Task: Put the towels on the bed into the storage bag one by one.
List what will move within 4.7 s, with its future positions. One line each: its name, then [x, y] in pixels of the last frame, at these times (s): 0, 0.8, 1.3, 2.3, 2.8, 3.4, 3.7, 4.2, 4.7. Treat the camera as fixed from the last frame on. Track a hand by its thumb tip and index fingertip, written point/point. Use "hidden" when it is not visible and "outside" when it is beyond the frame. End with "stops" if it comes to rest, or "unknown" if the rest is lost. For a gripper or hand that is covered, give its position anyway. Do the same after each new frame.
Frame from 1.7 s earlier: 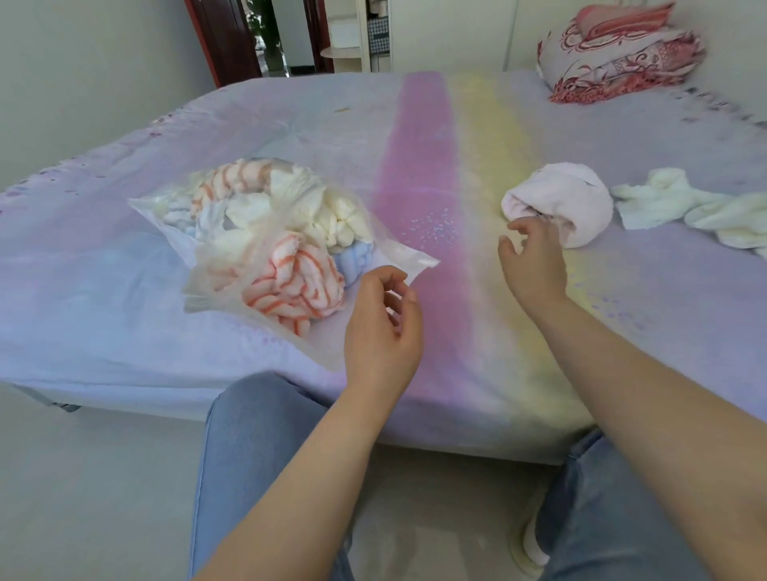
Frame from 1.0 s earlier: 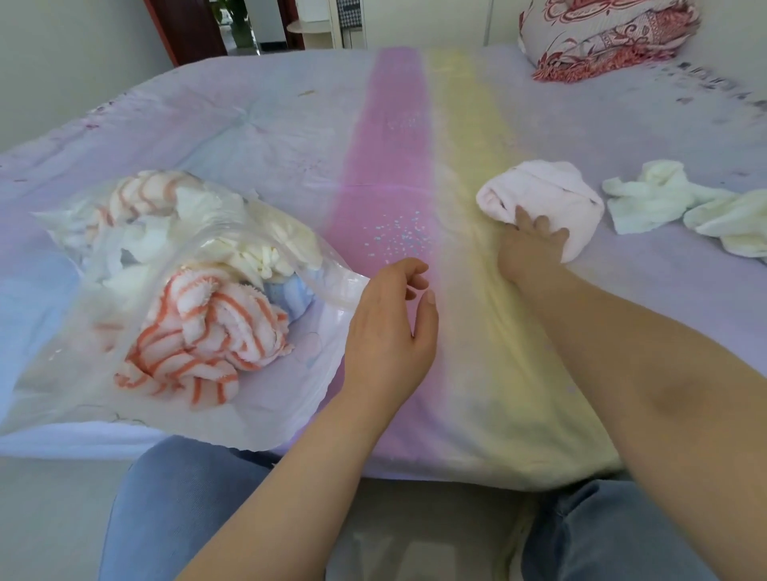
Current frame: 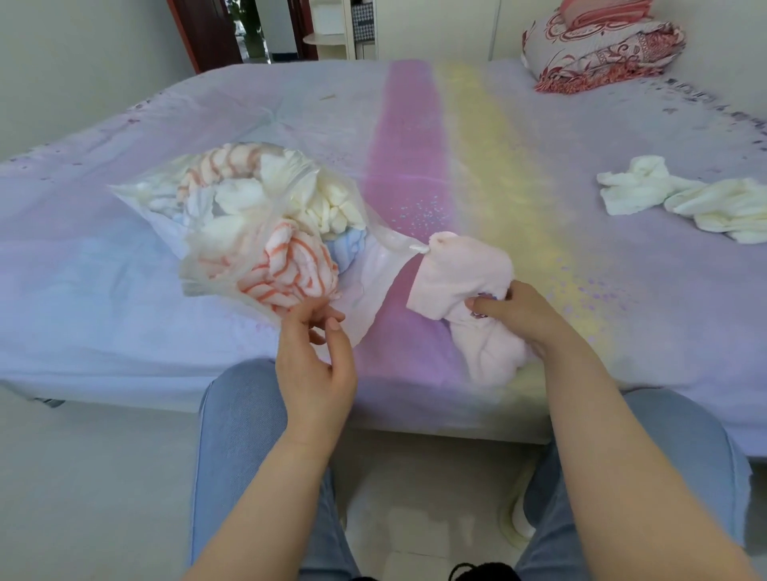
clear plastic zip storage bag: [270, 237] [252, 237] [270, 246] [260, 242] [274, 238] [273, 222] [277, 246] stops
pale pink towel: [467, 300] [338, 278] [283, 246] [253, 243] [266, 248] [272, 231] [294, 259] stops
left hand: [331, 321]/[336, 303] [301, 337]/[309, 364] [312, 338]/[324, 342] [251, 303]/[270, 329] [273, 313]/[287, 307] [298, 296]/[309, 294] [404, 310]/[405, 308] [553, 273]/[545, 256] [548, 278]/[542, 265]
right hand: [467, 302]/[470, 296] [364, 282]/[366, 242] [270, 305]/[268, 271] [218, 277]/[226, 268] [238, 274]/[234, 275] [272, 245]/[266, 273] [385, 253]/[374, 275] [590, 262]/[598, 246] [613, 219]/[641, 204]

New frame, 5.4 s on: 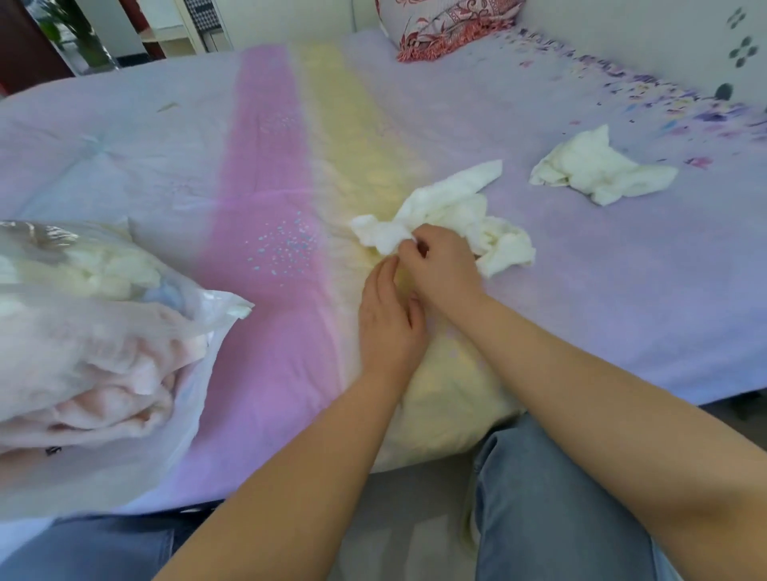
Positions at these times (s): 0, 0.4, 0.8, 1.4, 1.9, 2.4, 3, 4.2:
clear plastic zip storage bag: [90, 359] [90, 359] [90, 359] [30, 334] [47, 334] [14, 322] [33, 343] [14, 344]
cream white towel: [489, 237] [417, 333] [350, 347] outside outside outside [32, 438] [32, 438]
long white towel: [422, 208] [329, 285] [292, 317] [253, 350] [253, 350] [253, 350] [253, 350] outside
left hand: [408, 301]/[388, 265] [310, 386]/[280, 339] [266, 430]/[278, 440] [47, 492]/[86, 485] [44, 487]/[76, 501] [8, 520]/[57, 543] [8, 491]/[28, 503] [25, 499]/[59, 504]
right hand: [409, 241]/[422, 261] [311, 324]/[334, 290] [359, 346]/[375, 314] [34, 424]/outside [7, 443]/outside [30, 397]/[39, 380] [161, 366]/[110, 380] outside/[9, 374]

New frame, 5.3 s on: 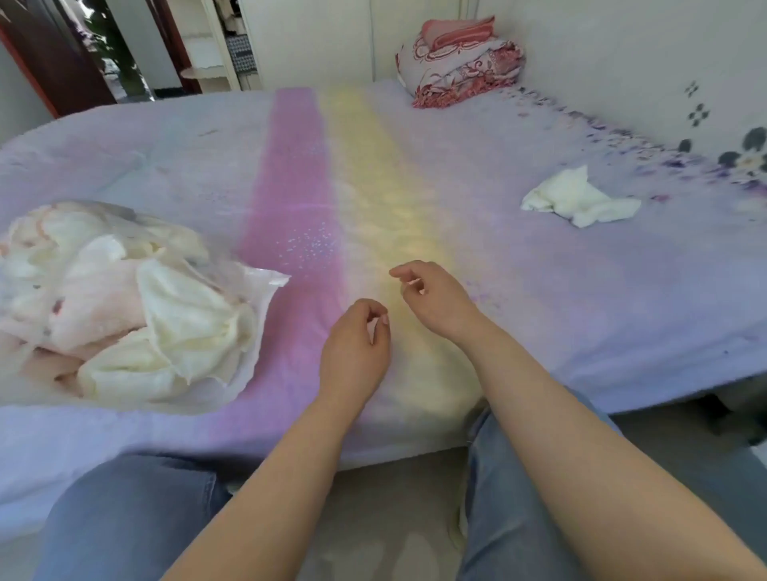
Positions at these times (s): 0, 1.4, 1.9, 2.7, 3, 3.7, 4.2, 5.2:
clear plastic zip storage bag: [126, 305] [126, 305] [126, 305] [127, 294] [121, 296] [93, 298] [105, 287] [99, 310]
small white towel: [578, 199] [427, 285] [326, 358] [142, 348] [84, 335] outside outside outside
left hand: [380, 318]/[386, 315] [389, 308]/[399, 272] [327, 372]/[301, 305] [155, 390]/[157, 413] [130, 385]/[108, 445] [23, 397]/[64, 399] [55, 390]/[75, 375] [76, 405]/[49, 417]
right hand: [408, 285]/[389, 273] [415, 293]/[420, 255] [322, 337]/[305, 338] [168, 353]/[161, 317] [135, 341]/[85, 312] [7, 355]/[12, 343] [3, 339]/[5, 297] [112, 389]/[71, 371]

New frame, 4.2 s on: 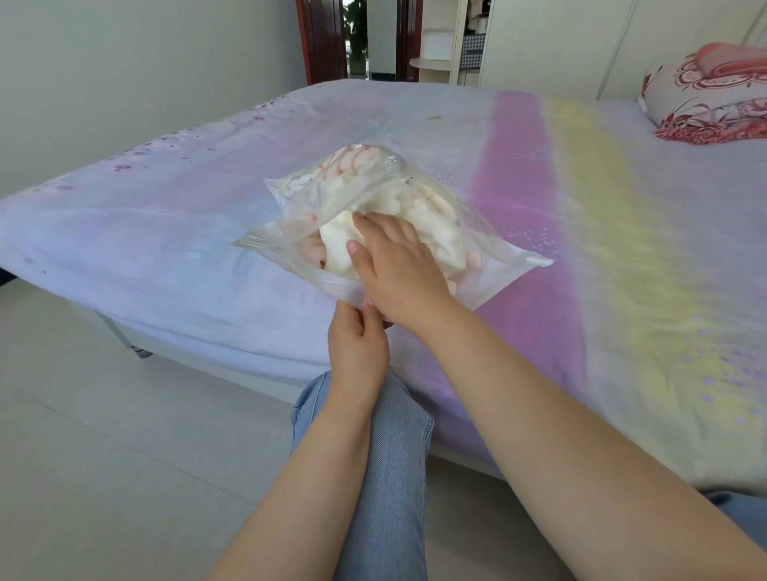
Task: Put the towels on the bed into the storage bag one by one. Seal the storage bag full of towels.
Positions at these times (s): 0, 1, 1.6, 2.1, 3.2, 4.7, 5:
clear plastic zip storage bag: [386, 225] [376, 241] [366, 252] [370, 251] [368, 258] [383, 258] [377, 251]
small white towel: [354, 237] [354, 268] [354, 268] [354, 268] [354, 268] [354, 268] [338, 276]
left hand: [365, 292]/[379, 287] [368, 310]/[363, 311] [365, 302]/[357, 296] [493, 328]/[477, 371] [515, 327]/[533, 379] [331, 351]/[330, 354] [352, 346]/[347, 315]
right hand: [355, 241]/[356, 210] [400, 309]/[378, 282] [491, 317]/[496, 336] [512, 319]/[507, 321] [520, 319]/[524, 349] [407, 318]/[405, 288] [368, 313]/[365, 286]

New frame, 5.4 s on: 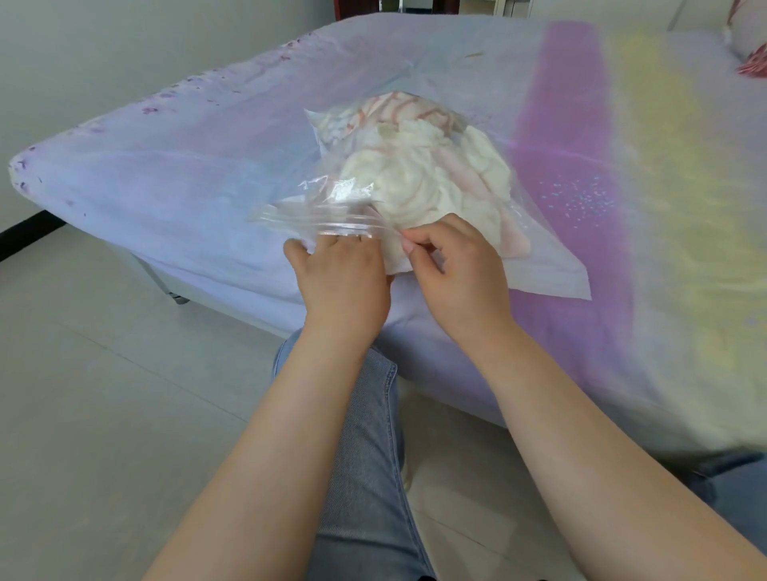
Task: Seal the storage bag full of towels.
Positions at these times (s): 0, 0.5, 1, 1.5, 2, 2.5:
small white towel: [378, 192] [385, 209] stops
left hand: [362, 275]/[361, 270] [323, 278]/[338, 265] [403, 237]/[440, 287] [435, 260]/[439, 297] [423, 266]/[412, 296] [352, 257]/[329, 295]
right hand: [413, 242]/[402, 238] [412, 265]/[380, 246] [417, 275]/[410, 283] [460, 301]/[445, 266] [464, 273]/[453, 271] [476, 268]/[468, 258]

